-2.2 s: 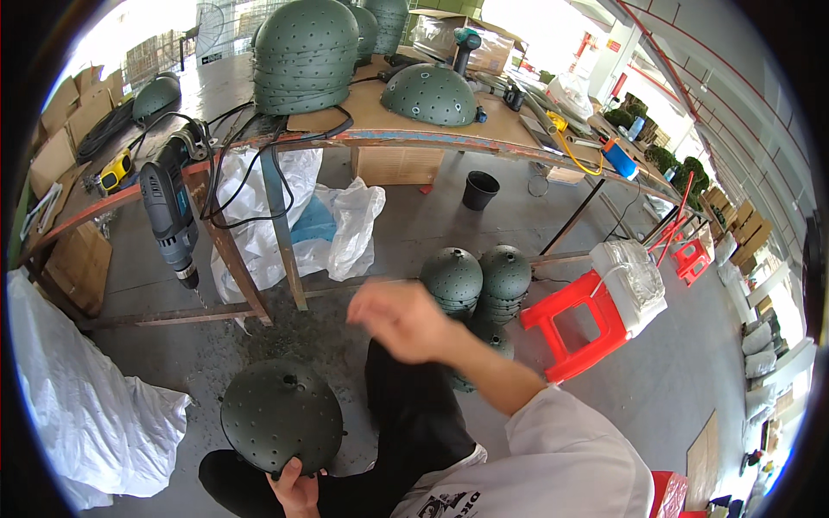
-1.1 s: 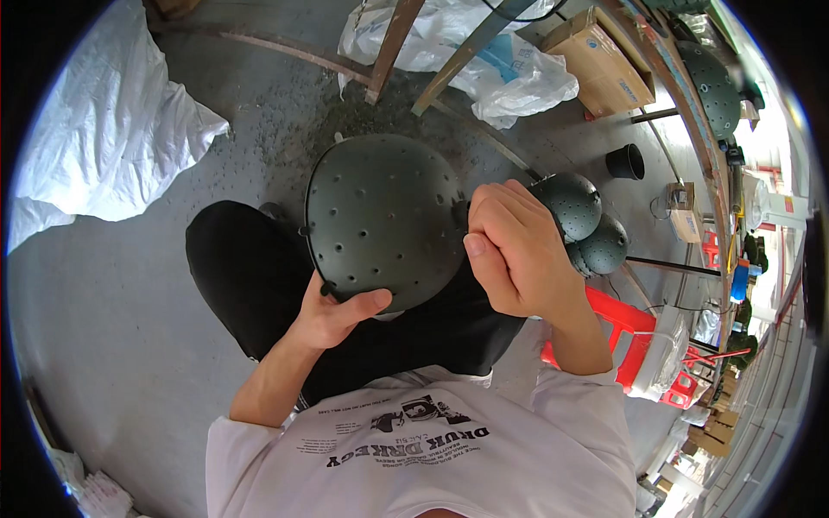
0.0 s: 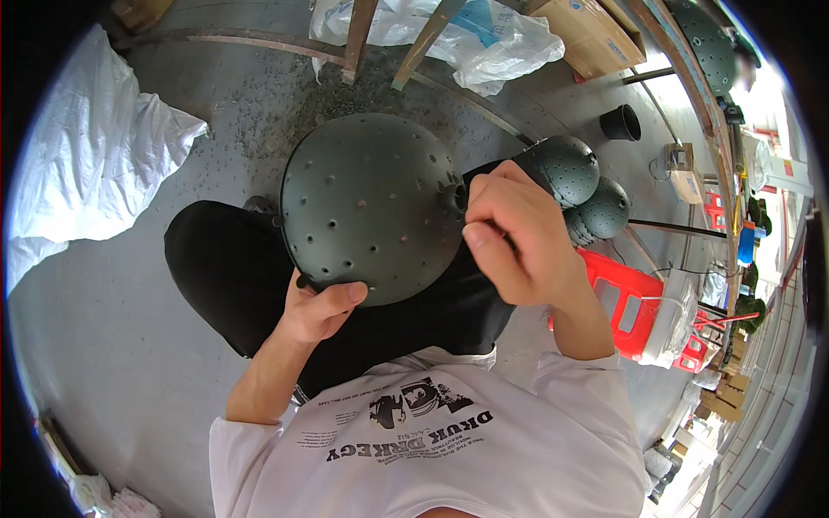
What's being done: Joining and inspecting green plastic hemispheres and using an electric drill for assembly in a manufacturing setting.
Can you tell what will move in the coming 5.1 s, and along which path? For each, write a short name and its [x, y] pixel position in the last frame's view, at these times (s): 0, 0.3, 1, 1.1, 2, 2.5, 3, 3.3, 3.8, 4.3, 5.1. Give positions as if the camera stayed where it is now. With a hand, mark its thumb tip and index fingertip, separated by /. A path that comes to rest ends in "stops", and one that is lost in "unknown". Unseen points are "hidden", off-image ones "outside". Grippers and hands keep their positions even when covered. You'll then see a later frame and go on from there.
plain green perforated plastic hemisphere: [372, 210] [369, 217] [371, 213] [371, 214] [380, 203] [378, 201] [374, 197] [348, 193] [363, 196] [345, 202] [316, 202]
left hand: [355, 292]/[369, 226] [367, 290]/[376, 231] [376, 285]/[376, 231] [375, 284]/[374, 233] [401, 286]/[403, 251] [409, 289]/[412, 259] [394, 268]/[387, 220] [368, 254]/[354, 205] [368, 256]/[352, 207] [342, 273]/[330, 217] [294, 243]/[260, 219]
right hand: [468, 228]/[484, 228] [437, 241]/[455, 241] [432, 242]/[451, 240] [430, 241]/[447, 239] [443, 227]/[454, 219] [445, 226]/[458, 221] [434, 220]/[451, 221] [575, 91]/[579, 99] unknown

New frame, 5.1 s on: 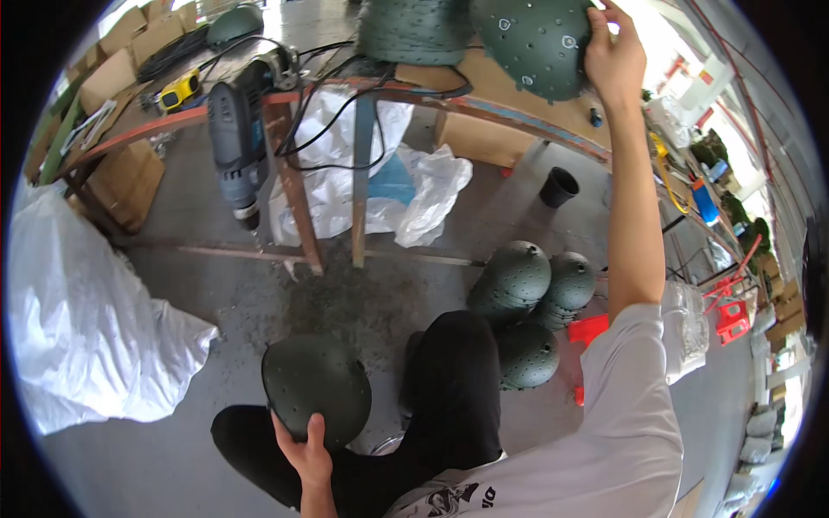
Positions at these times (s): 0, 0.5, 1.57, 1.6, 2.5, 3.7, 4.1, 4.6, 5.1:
plain green perforated plastic hemisphere: [317, 388] [265, 434] [211, 354] [208, 355] [221, 362] stops
green perforated plastic hemisphere with white circle marks: [539, 41] [226, 336] [168, 301] [164, 302] [165, 305] [162, 288] stops
left hand: [310, 420]/[282, 406] [196, 426]/[208, 402] [124, 365]/[131, 333] [124, 368]/[130, 336] [129, 378]/[131, 343] [141, 374]/[143, 334] [152, 373]/[143, 336] [141, 378]/[145, 359] [138, 371]/[137, 341]
right hand: [589, 15]/[593, 10] [226, 265]/[234, 257] [230, 291]/[222, 272] [228, 289]/[221, 272] [224, 274]/[233, 286] [226, 275]/[222, 287] [226, 283]/[223, 290] [227, 281]/[226, 290] [222, 285]/[219, 293]

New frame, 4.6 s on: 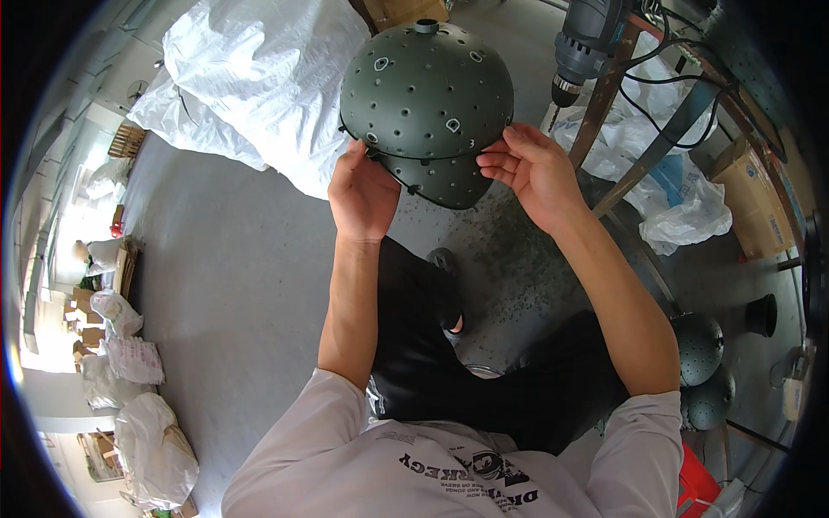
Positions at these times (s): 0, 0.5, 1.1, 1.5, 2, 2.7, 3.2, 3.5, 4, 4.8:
plain green perforated plastic hemisphere: [444, 180] [442, 181] [440, 195] [437, 192] [434, 195] [422, 205] [423, 206] [426, 202] hidden hidden
green perforated plastic hemisphere with white circle marks: [426, 92] [429, 90] [441, 89] [437, 93] [436, 94] [428, 97] [410, 93] [409, 93] [421, 114] [424, 129]
left hand: [354, 139]/[374, 127] [353, 133]/[371, 112] [347, 136]/[371, 116] [342, 136]/[367, 115] [338, 137]/[365, 118] [331, 148]/[353, 121] [332, 155]/[352, 125] [333, 156]/[354, 125] [321, 165]/[341, 131] [332, 157]/[353, 130]
right hand: [510, 127]/[503, 133] [509, 124]/[498, 129] [505, 124]/[494, 127] [499, 128]/[485, 137] [494, 137]/[478, 139] [459, 176]/[450, 169] [454, 190]/[445, 181] [457, 190]/[450, 183] [566, 92]/[511, 96] [532, 111]/[505, 118]

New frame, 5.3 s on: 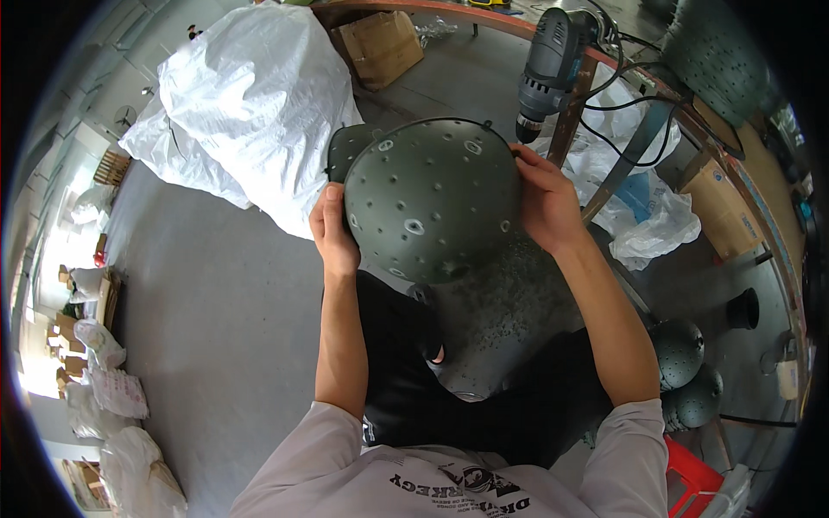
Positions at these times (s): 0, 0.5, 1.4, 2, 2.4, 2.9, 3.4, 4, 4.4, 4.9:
plain green perforated plastic hemisphere: [350, 146] [394, 172] [403, 170] hidden hidden hidden hidden hidden hidden hidden
green perforated plastic hemisphere with white circle marks: [433, 199] [462, 229] [433, 231] [400, 187] [399, 169] [387, 163] [378, 143] [378, 136] [415, 157] [454, 162]
left hand: [323, 187]/[352, 200] [357, 185]/[392, 212] [384, 197]/[402, 209] [336, 186]/[357, 171] [335, 185]/[358, 166] [345, 191]/[358, 173] [357, 189]/[366, 168] [388, 201]/[391, 184] [403, 203]/[408, 200] [429, 225]/[427, 223]
right hand: [520, 158]/[499, 146] [529, 167]/[508, 157] [514, 160]/[496, 161] [447, 239]/[430, 205] [435, 255]/[402, 213] [438, 256]/[415, 209] [440, 251]/[429, 191] [436, 248]/[438, 191] [460, 222]/[458, 164] [463, 213]/[470, 146]

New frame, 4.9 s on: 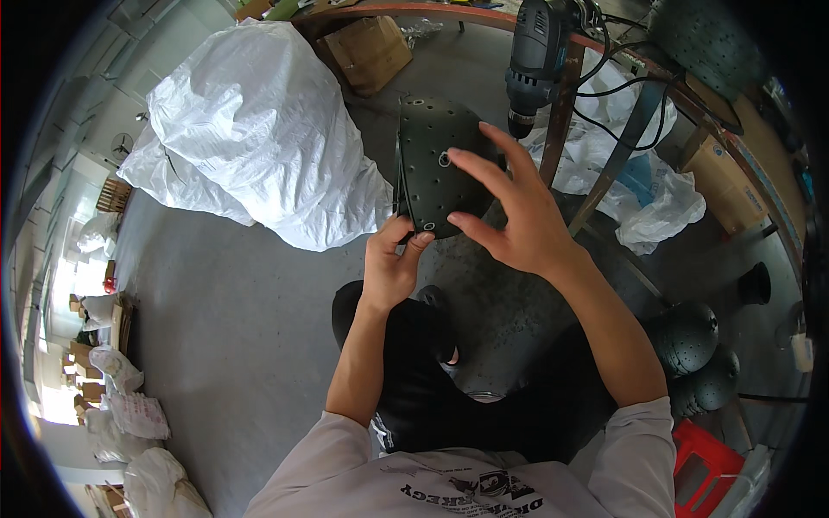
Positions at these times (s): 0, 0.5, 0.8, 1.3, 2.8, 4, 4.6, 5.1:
plain green perforated plastic hemisphere: hidden hidden hidden [423, 262] [407, 277] hidden hidden hidden
green perforated plastic hemisphere with white circle marks: [447, 166] [454, 163] [451, 158] [454, 158] [431, 197] [421, 216] [410, 204] [431, 201]
left hand: [428, 232]/[426, 230] [431, 243]/[430, 237] [435, 242]/[431, 231] [388, 214]/[399, 205] [391, 215]/[395, 210] [337, 203]/[375, 197] [315, 208]/[351, 187] [336, 201]/[364, 188]
right hand: [460, 218]/[459, 150] [521, 142]/[514, 186] [522, 138]/[517, 176] [521, 153]/[528, 165] [488, 185]/[493, 171] [499, 167]/[495, 165] [497, 163]/[471, 182] [511, 159]/[493, 171]

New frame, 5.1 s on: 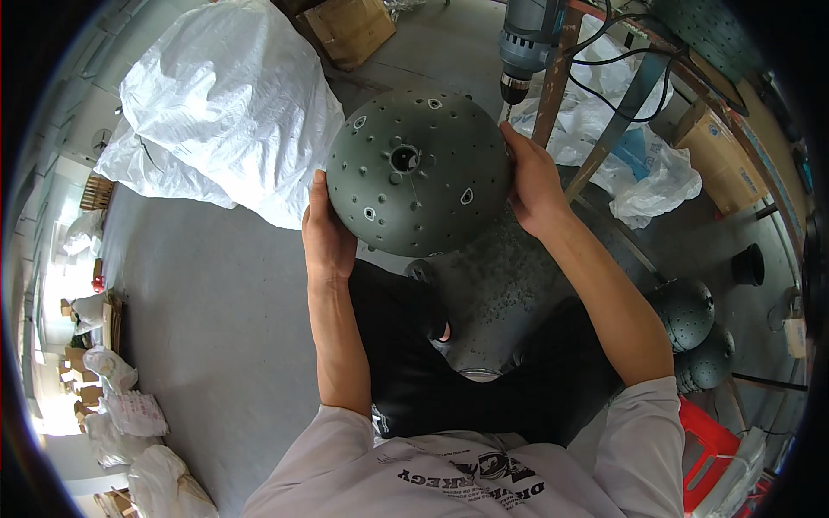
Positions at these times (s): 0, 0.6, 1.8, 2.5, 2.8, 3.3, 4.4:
green perforated plastic hemisphere with white circle marks: [418, 171] [441, 161] [614, 250] [621, 276] [612, 272] [626, 252] [610, 237]
left hand: [315, 175]/[346, 160] [363, 189]/[346, 148] [559, 240]/[553, 183] [573, 222]/[585, 204] [562, 216]/[569, 203] [564, 264]/[552, 191] [556, 282]/[539, 219]
right hand: [505, 126]/[485, 138] [526, 123]/[507, 128] [700, 268]/[692, 256] [685, 321]/[686, 306] [681, 318]/[675, 293] [715, 228]/[697, 225] [630, 152]/[640, 177]

